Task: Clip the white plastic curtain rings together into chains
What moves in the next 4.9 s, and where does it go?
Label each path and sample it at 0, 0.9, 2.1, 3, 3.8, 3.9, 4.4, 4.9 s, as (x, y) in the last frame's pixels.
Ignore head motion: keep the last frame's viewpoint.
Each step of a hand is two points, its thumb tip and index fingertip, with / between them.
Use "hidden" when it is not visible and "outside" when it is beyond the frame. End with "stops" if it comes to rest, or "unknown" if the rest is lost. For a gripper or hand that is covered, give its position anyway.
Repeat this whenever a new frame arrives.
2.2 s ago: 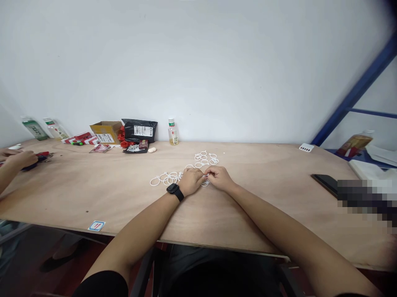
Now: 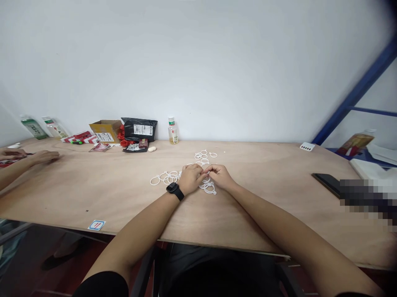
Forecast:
white plastic curtain ring: hidden (212, 168) (206, 171) (203, 174) hidden hidden hidden hidden
left hand: (207, 174)/(204, 176) (205, 174)/(202, 171) (205, 172)/(204, 173) (207, 176)/(206, 175) (200, 166)/(200, 162) (200, 166)/(199, 161) (202, 168)/(201, 168) (202, 169)/(204, 167)
right hand: (210, 173)/(205, 174) (217, 169)/(213, 169) (208, 171)/(203, 170) (209, 168)/(202, 163) (205, 169)/(201, 170) (205, 169)/(200, 170) (207, 167)/(202, 166) (207, 167)/(203, 167)

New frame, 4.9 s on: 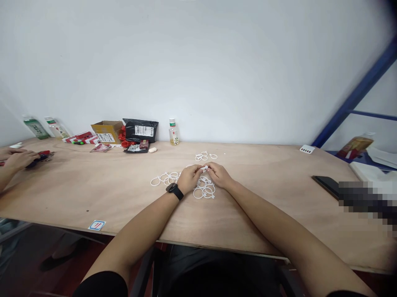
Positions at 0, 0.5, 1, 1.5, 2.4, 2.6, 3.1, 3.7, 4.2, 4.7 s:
white plastic curtain ring: hidden hidden hidden (211, 168) (205, 172) (205, 172) (204, 174) hidden hidden hidden
white plastic curtain ring: (213, 156) (213, 156) (213, 156) (213, 156) (213, 156) (213, 156) (212, 156) (206, 163) (198, 167) (200, 168)
left hand: (202, 170)/(205, 168) (202, 170)/(205, 169) (203, 171)/(204, 171) (203, 173)/(203, 173) (204, 172)/(203, 173) (204, 172)/(203, 174) (204, 175)/(202, 176) (200, 170)/(200, 165) (195, 165)/(196, 163) (201, 169)/(199, 171)
right hand: (207, 168)/(203, 168) (207, 169)/(204, 169) (208, 170)/(204, 171) (215, 168)/(208, 162) (207, 172)/(206, 174) (207, 172)/(205, 175) (213, 163)/(209, 156) (208, 164)/(204, 158) (201, 166)/(199, 158) (202, 169)/(200, 167)

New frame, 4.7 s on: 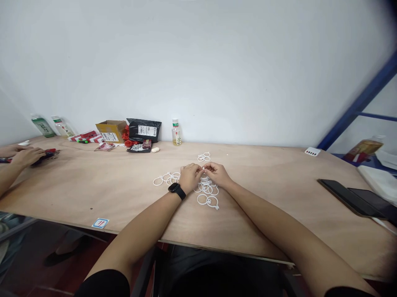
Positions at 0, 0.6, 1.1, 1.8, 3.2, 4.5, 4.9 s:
white plastic curtain ring: hidden hidden (201, 157) (205, 162) (214, 174) (218, 179) (218, 180)
left hand: (204, 170)/(202, 172) (204, 171)/(202, 173) (202, 169)/(200, 173) (204, 173)/(200, 172) (213, 171)/(212, 175) (217, 181)/(212, 187) (218, 183)/(212, 188)
right hand: (205, 170)/(202, 168) (207, 170)/(204, 171) (205, 165)/(200, 162) (208, 164)/(204, 160) (216, 182)/(213, 176) (220, 180)/(217, 182) (220, 181)/(218, 185)

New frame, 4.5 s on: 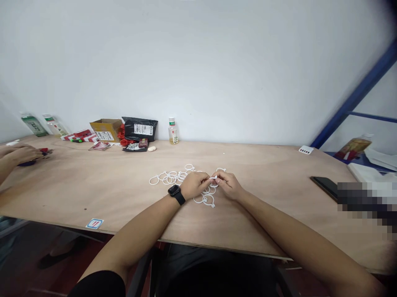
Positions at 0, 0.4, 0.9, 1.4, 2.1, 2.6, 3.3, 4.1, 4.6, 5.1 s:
white plastic curtain ring: (221, 171) (221, 171) (221, 171) (221, 171) (210, 176) (213, 179) (204, 176) hidden hidden hidden
white plastic curtain ring: hidden hidden hidden (222, 178) (222, 178) (222, 178) (222, 178) (212, 174) (211, 178) (210, 179)
left hand: (213, 179)/(207, 186) (214, 181)/(207, 187) (216, 183)/(209, 187) (210, 181)/(203, 181) (210, 177)/(209, 172) (214, 183)/(208, 188) (207, 176)/(205, 177) (209, 177)/(211, 168) (208, 177)/(212, 176) (210, 180)/(212, 180)
right hand: (215, 178)/(213, 181) (215, 179)/(214, 184) (218, 179)/(213, 183) (233, 173)/(224, 168) (216, 176)/(213, 176) (217, 178)/(213, 176) (225, 178)/(217, 173) (215, 179)/(214, 181) (212, 182)/(211, 184) (212, 183)/(210, 185)

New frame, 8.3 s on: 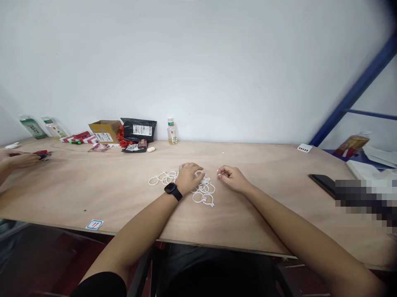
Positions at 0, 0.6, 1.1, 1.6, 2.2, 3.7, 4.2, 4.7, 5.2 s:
pile of white plastic curtain rings: (174, 177) (191, 181) (202, 190) (208, 193) (206, 193) (207, 197) stops
white plastic curtain ring: hidden hidden hidden hidden hidden (211, 174) (211, 171) (222, 163) (220, 163)
left hand: (203, 172)/(202, 170) (182, 163)/(177, 165) (204, 173)/(200, 172) (210, 176)/(205, 176) (204, 173)/(202, 174) (211, 175)/(211, 176) (211, 174)/(211, 174) (204, 170)/(205, 170) (206, 177)/(201, 180)
right hand: (219, 176)/(218, 175) (223, 174)/(218, 175) (223, 174)/(217, 178) (223, 175)/(214, 175) (223, 179)/(213, 178) (213, 175)/(212, 176) (212, 175)/(210, 171) (225, 164)/(220, 160) (212, 175)/(210, 176)

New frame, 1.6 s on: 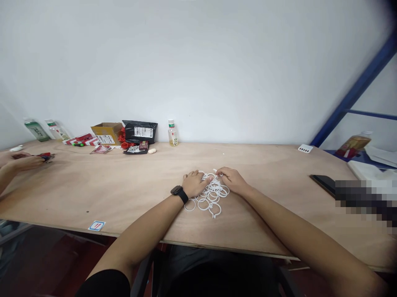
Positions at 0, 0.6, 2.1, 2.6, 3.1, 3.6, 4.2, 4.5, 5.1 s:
white plastic curtain ring: hidden hidden (212, 175) (212, 173) (223, 164) stops
white plastic curtain ring: hidden hidden hidden hidden (218, 178) (213, 177) (211, 171) (211, 174) (210, 176)
left hand: (211, 177)/(206, 177) (204, 174)/(203, 175) (212, 177)/(212, 177) (212, 175)/(212, 176) (205, 171)/(206, 171) (207, 178)/(202, 181) (213, 179)/(212, 173) (213, 180)/(214, 176) (212, 176)/(209, 176)
right hand: (224, 176)/(215, 176) (224, 181)/(214, 179) (214, 177)/(213, 177) (213, 176)/(211, 172) (225, 165)/(221, 162) (213, 176)/(211, 177) (213, 172)/(210, 169) (212, 174)/(211, 172) (212, 175)/(209, 176)

